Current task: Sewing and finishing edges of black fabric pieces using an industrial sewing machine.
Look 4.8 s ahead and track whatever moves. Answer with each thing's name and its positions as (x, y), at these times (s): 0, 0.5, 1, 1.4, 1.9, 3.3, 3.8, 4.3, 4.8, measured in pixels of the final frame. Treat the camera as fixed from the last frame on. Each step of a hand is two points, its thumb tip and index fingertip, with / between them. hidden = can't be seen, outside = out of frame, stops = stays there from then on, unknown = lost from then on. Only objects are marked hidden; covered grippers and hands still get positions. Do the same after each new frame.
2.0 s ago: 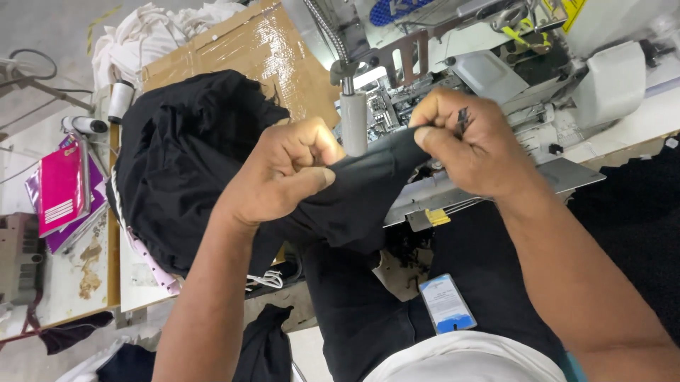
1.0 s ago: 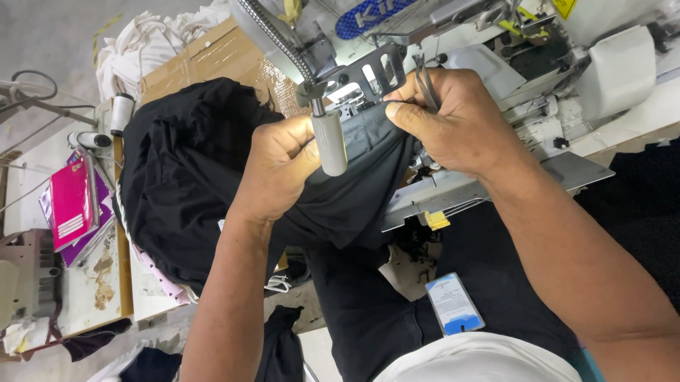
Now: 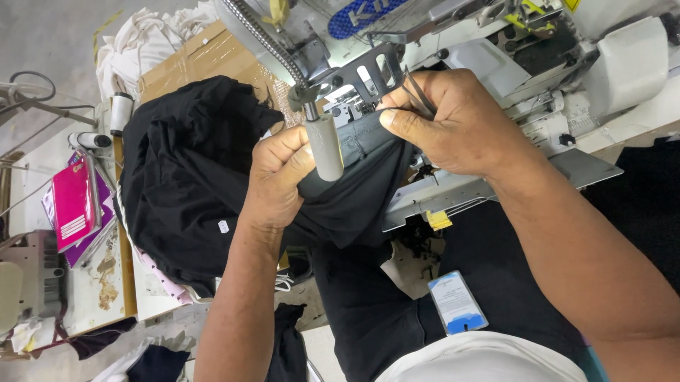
black fabric garment: (316, 207) (314, 204) (314, 208) (314, 209) (314, 208) (292, 198) (293, 199) (292, 197) (297, 196)
metal tweezers: (418, 93) (417, 95) (419, 97) (419, 96) (420, 97) (508, 106) (466, 175) (424, 243) (383, 310)
left hand: (319, 147)/(304, 172) (300, 142)/(309, 152) (302, 162)/(314, 161) (306, 175)/(309, 173) (318, 169)/(311, 165) (262, 162)/(260, 155) stops
right hand: (386, 118)/(382, 112) (387, 118)/(387, 121) (390, 114)/(393, 117) (388, 114)/(386, 108) (389, 114)/(388, 109) (498, 128)/(500, 82) (461, 107)/(431, 95) (443, 102)/(437, 91) (370, 283)/(372, 289)

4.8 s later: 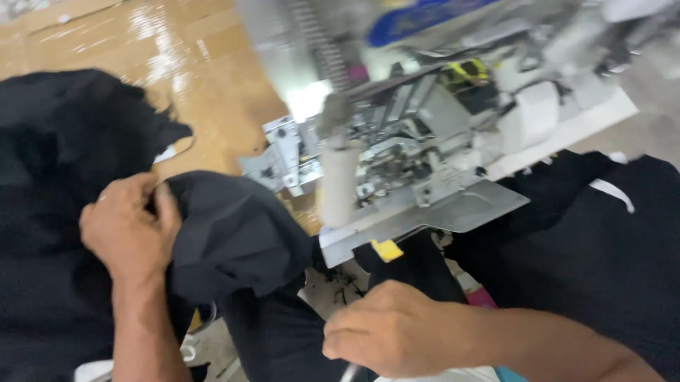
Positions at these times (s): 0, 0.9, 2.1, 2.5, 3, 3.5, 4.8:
black fabric garment: (207, 233) (218, 257) (88, 269) (82, 269) (73, 266) (221, 241) (212, 232)
metal tweezers: (350, 372) hidden hidden hidden hidden (395, 134) (372, 132)
left hand: (157, 188)/(158, 184) (152, 193)/(142, 183) (161, 192)/(148, 201) (158, 194)/(149, 200) (163, 183)/(149, 198) (149, 188)/(142, 204) (173, 186)/(168, 186)
right hand: (332, 342)/(332, 347) (488, 197)/(463, 170) (399, 135)/(398, 148) (392, 137)/(398, 161) (440, 149)/(435, 169) (415, 144)/(415, 137) (385, 140)/(390, 131)

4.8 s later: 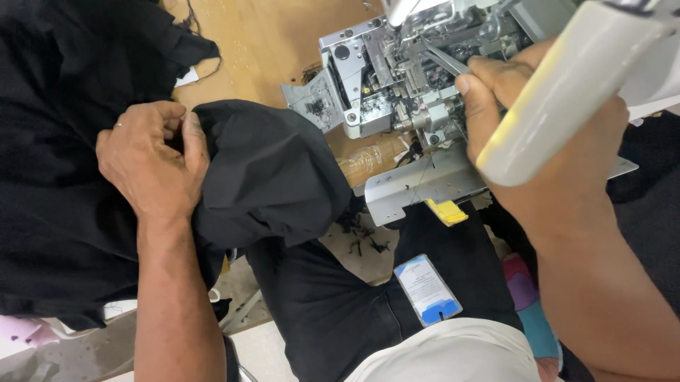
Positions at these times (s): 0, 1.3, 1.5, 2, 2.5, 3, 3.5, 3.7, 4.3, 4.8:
black fabric garment: (234, 175) (237, 176) (237, 176) (238, 178) (238, 178) (239, 178) (241, 180) (240, 179) (240, 181) (205, 196)
metal tweezers: (450, 62) (461, 60) (484, 83) (465, 56) (473, 62) (491, 63) (479, 56) (466, 54) (479, 49) (458, 55)
left hand: (190, 117)/(183, 117) (191, 123)/(185, 117) (192, 121)/(185, 116) (193, 120)/(186, 118) (195, 122)/(189, 124) (195, 123)/(190, 128) (199, 123)/(190, 127) (198, 122)/(190, 126) (196, 124)/(189, 127) (370, 99)/(372, 104)
right hand: (469, 74)/(476, 61) (484, 78)/(490, 70) (518, 75)/(541, 82) (486, 43)/(525, 68) (494, 35)/(575, 75) (487, 83)/(493, 75) (468, 65)/(468, 45) (480, 60)/(477, 48) (487, 58)/(502, 58) (489, 63)/(492, 46)

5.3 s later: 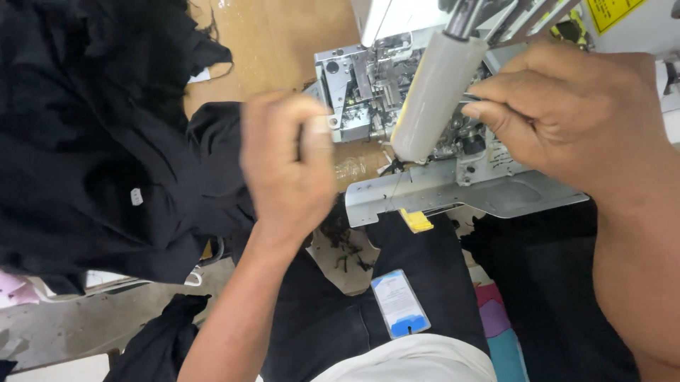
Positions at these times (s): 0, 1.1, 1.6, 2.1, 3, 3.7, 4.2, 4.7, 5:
metal tweezers: (471, 99) (486, 122) (422, 184) (425, 129) (430, 129) (418, 114) (408, 101) (457, 139) (452, 82)
left hand: (321, 117)/(328, 124) (305, 229)/(311, 252) (311, 205)/(310, 182) (367, 224)/(368, 206) (353, 255)/(352, 244) stops
right hand: (471, 107)/(482, 92) (485, 135)/(497, 115) (437, 202)/(433, 177) (446, 141)/(446, 130) (458, 150)/(452, 141) (475, 163)/(471, 154) (437, 107)/(437, 98) (486, 151)/(518, 161) (479, 88)/(493, 97)

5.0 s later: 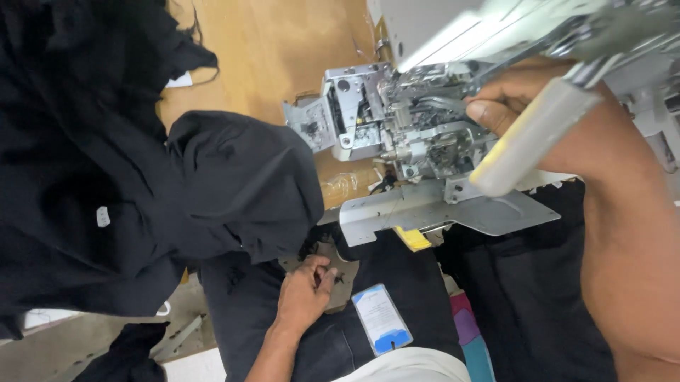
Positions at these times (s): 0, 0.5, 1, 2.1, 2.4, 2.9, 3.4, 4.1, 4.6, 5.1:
metal tweezers: (446, 104) hidden hidden (419, 119) (416, 151) (410, 220) (403, 318) (478, 188) (516, 185) (448, 214)
left hand: (333, 272)/(328, 262) (329, 271)/(325, 266) (328, 271)/(324, 265) (331, 272)/(326, 266) (334, 274)/(327, 269) (352, 286)/(352, 277) (345, 285)/(373, 300) (394, 289)/(395, 275) (392, 278)/(387, 274) (348, 238)/(345, 232)
right hand: (473, 111)/(483, 120) (425, 118)/(425, 123) (474, 104)/(458, 78) (435, 116)/(449, 122) (421, 115)/(426, 107) (536, 181)/(526, 170) (376, 329)/(368, 291) (443, 167)/(440, 153) (536, 186)/(535, 183) (432, 221)/(443, 198)

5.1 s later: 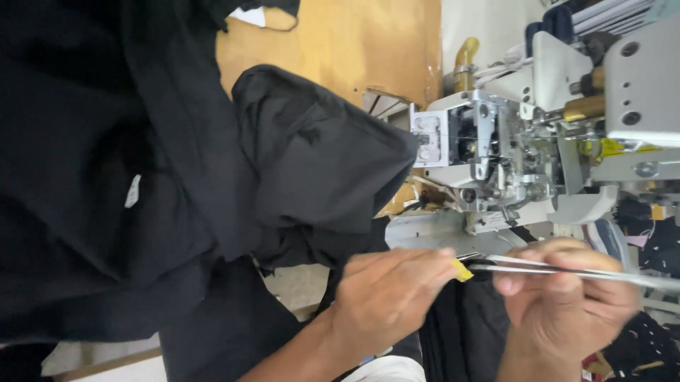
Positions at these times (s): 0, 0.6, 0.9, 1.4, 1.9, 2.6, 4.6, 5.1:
metal tweezers: (563, 272) (551, 206) (583, 205) (570, 258) (596, 163) (528, 146) (475, 348) (578, 252)
left hand: (451, 276)/(452, 270) (381, 291)/(365, 283) (374, 286)/(369, 261) (362, 285)/(361, 256) (363, 276)/(356, 235) (359, 273)/(355, 261) unknown
right hand: (552, 277)/(546, 251) (514, 175)/(521, 178) (561, 188)/(558, 182) (528, 234)/(547, 213) (480, 148)/(485, 144) (483, 136)/(495, 148) (516, 344)/(503, 335) (555, 290)/(576, 219)

